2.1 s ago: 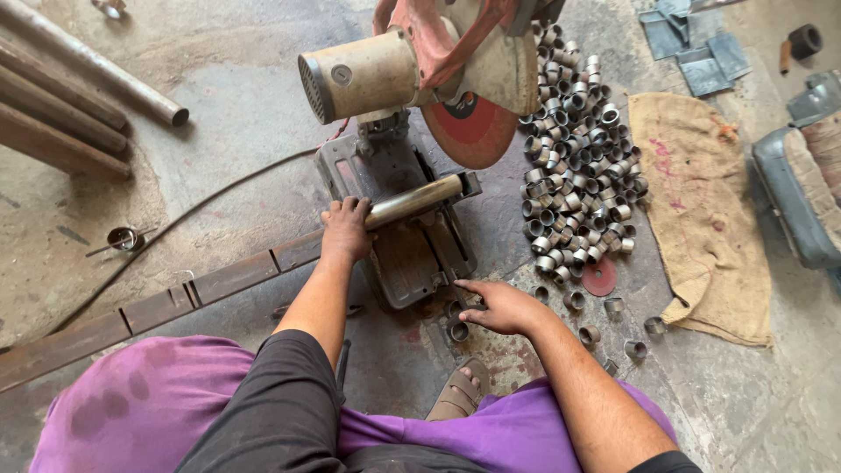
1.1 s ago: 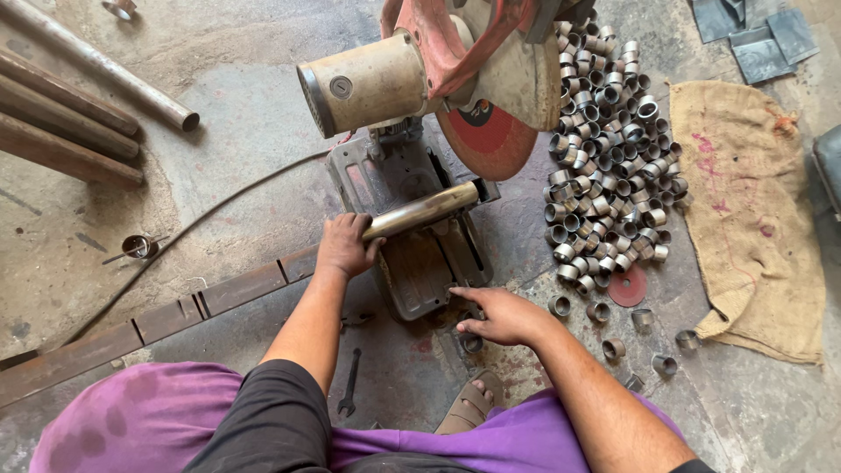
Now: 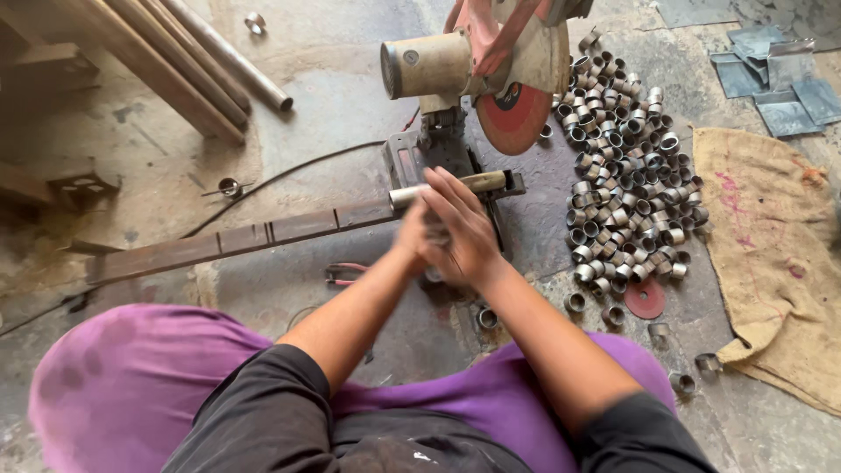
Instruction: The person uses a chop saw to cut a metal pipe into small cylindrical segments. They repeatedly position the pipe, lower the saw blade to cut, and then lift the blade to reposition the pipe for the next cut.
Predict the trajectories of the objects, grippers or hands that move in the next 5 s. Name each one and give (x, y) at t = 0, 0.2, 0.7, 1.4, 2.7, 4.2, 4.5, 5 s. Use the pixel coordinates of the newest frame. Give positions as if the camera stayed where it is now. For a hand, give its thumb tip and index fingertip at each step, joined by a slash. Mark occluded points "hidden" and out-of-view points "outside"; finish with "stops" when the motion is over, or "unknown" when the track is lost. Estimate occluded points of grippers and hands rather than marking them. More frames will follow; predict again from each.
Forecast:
red-handled pliers: (348, 275) (348, 275) (348, 275) (348, 275) (385, 270) (414, 217) (350, 211) (359, 208)
left hand: (424, 193)/(444, 195) (455, 188)/(473, 173) (407, 173)/(427, 178) (380, 185)/(390, 185) (373, 295)/(364, 287) (407, 256)/(410, 239) (342, 247)/(353, 230) (348, 242)/(363, 225)
right hand: (426, 239)/(430, 193) (478, 177)/(471, 169) (482, 210)/(476, 143) (493, 194)/(490, 155) (422, 250)/(426, 239) (430, 234)/(449, 225) (444, 233)/(452, 226) (445, 239)/(454, 231)

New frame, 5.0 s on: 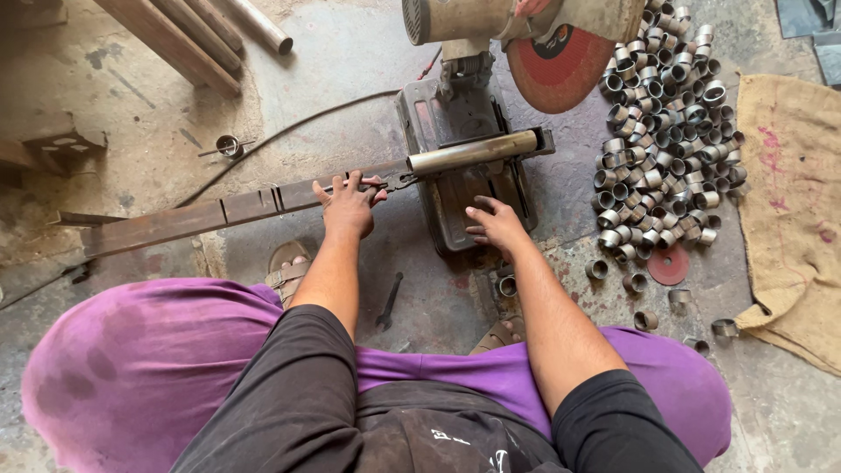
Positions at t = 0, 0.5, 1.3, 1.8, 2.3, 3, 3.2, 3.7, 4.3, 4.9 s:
red-handled pliers: (378, 187) (386, 192) (391, 189) (391, 187) (390, 187) (393, 186) stops
red and beige chop saw: (528, 20) (528, 20) (528, 20) (540, 25) (550, 29) (552, 44) (553, 52) (551, 65) (559, 67) (563, 68)
left hand: (360, 209)/(376, 190) (385, 199)/(371, 183) (386, 194)/(379, 180) stops

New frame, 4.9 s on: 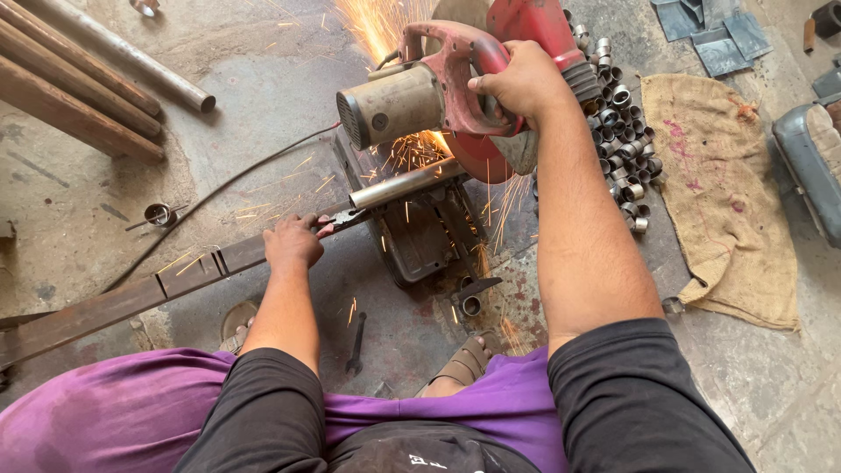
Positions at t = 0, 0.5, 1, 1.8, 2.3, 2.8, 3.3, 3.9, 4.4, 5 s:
red and beige chop saw: (463, 96) (464, 98) (466, 105) (469, 113) (469, 117) (470, 120) (471, 125) (473, 130) (474, 132) (460, 82)
right hand: (473, 87)/(481, 72) (475, 93)/(483, 77) (476, 99)/(486, 84) (480, 115)/(491, 97) (481, 126)/(493, 104) (482, 136)/(494, 110) (483, 147)/(497, 118) (484, 155)/(496, 126) (486, 158)/(497, 131) (469, 58)/(478, 45)

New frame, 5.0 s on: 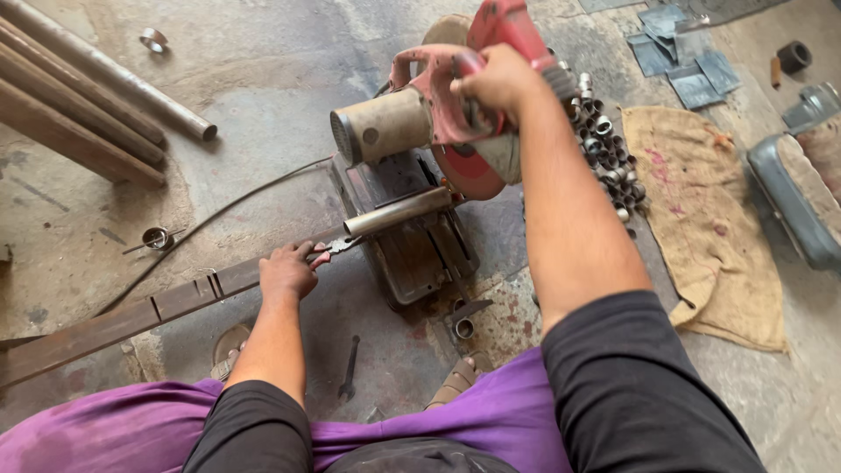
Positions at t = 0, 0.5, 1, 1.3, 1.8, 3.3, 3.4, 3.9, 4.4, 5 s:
short shiny metal pipe: (398, 212) (407, 201) (382, 202) (395, 203) (405, 206) (373, 195) (378, 203) (401, 215) stops
red-handled pliers: (328, 250) (342, 241) (312, 250) (321, 246) (336, 244) (302, 245) (303, 252) (332, 252) (345, 262) (352, 264)
red and beige chop saw: (451, 113) (441, 102) (439, 101) (443, 103) (437, 105) (431, 103) (432, 103) (431, 110) (432, 103) (441, 100)
left hand: (327, 258)/(313, 245) (338, 251)/(326, 236) (305, 260)/(293, 243) (317, 254)/(303, 237) (333, 251)/(321, 235) (288, 260)/(286, 239) (295, 261)/(286, 244) (330, 259)/(320, 246) (344, 274)/(324, 268) (349, 274)/(334, 266)
right hand: (458, 93)/(466, 81) (443, 70)/(453, 63) (444, 65)/(450, 53) (443, 63)/(457, 59) (439, 68)/(458, 72) (433, 58)/(448, 72) (433, 57)/(448, 69) (431, 67)/(444, 75) (444, 61)/(463, 74) (457, 61)/(458, 58)

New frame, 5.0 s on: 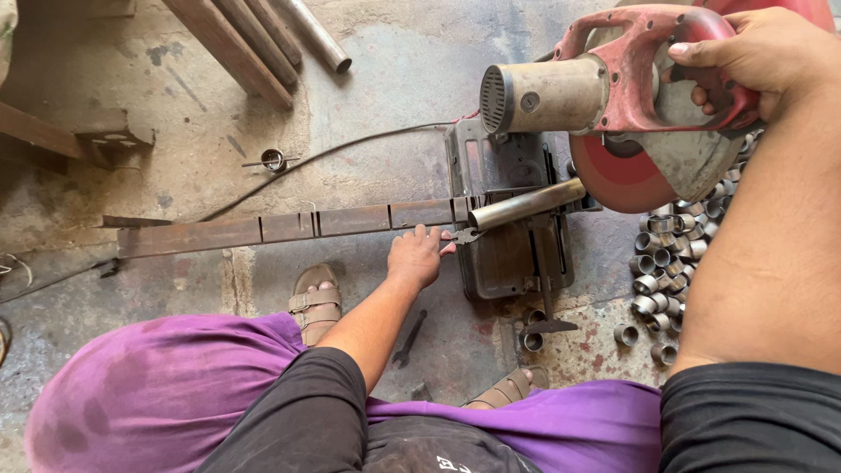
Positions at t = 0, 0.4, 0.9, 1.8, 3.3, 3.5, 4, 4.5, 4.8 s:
short shiny metal pipe: (527, 205) (530, 205) (521, 206) (515, 203) (508, 202) stops
red-handled pliers: (452, 239) (456, 240) (442, 220) stops
red and beige chop saw: (631, 95) (635, 93) (623, 105) (614, 115) (611, 131) (610, 132) (608, 135) stops
left hand: (447, 249)/(434, 235) (443, 249)/(436, 235) (440, 230)/(426, 213) (435, 227)/(420, 212) (431, 226)/(419, 211) (432, 225)/(419, 211) (430, 225)/(417, 210) (433, 227)/(422, 212) (435, 226)/(425, 211)
right hand: (674, 53)/(673, 50) (684, 55)/(681, 52) (663, 62)/(670, 71) (643, 94)/(649, 94) (630, 124)/(642, 123) (628, 126)/(641, 124) (626, 132)/(639, 129) (627, 140)/(639, 137) (625, 143)/(638, 140)

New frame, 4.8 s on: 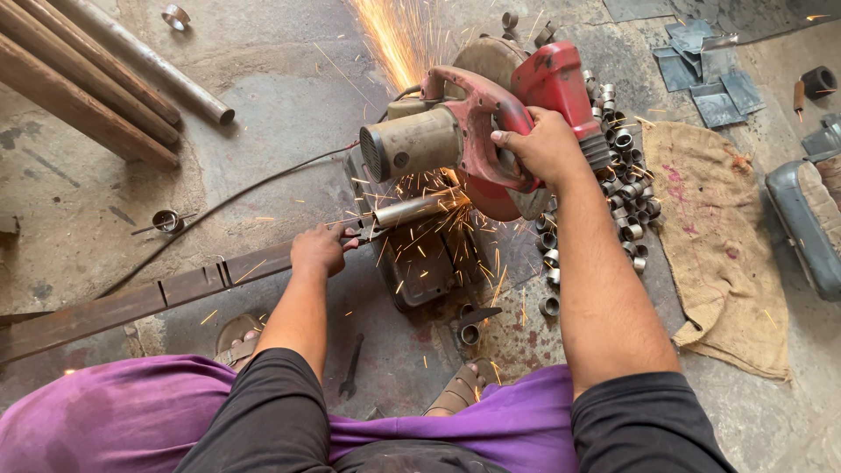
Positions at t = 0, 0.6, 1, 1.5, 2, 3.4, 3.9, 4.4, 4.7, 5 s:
short shiny metal pipe: (419, 208) (420, 207) (421, 206) (421, 205) (422, 206) (424, 206) (425, 205) (417, 174) (426, 182) (436, 201)
red-handled pliers: (359, 234) (359, 233) (360, 233) (359, 233) (361, 232) (364, 232) (364, 230) (367, 218) (370, 218) (373, 229)
red and beige chop saw: (481, 138) (483, 142) (484, 146) (485, 150) (487, 155) (490, 160) (491, 140) (474, 80) stops
left hand: (357, 243)/(346, 231) (355, 244)/(344, 231) (352, 245)/(344, 230) (351, 244)/(342, 230) (358, 243)/(342, 230) (361, 242)/(347, 227) (360, 243)/(347, 225) (362, 223)/(347, 216) (361, 225)/(350, 211) (368, 239)/(358, 225)
right hand: (494, 138)/(505, 133) (497, 149)/(507, 136) (498, 154)/(508, 140) (498, 163)/(507, 146) (499, 173)/(507, 153) (503, 186)/(510, 166) (506, 153)/(512, 134) (477, 24)/(489, 37) stops

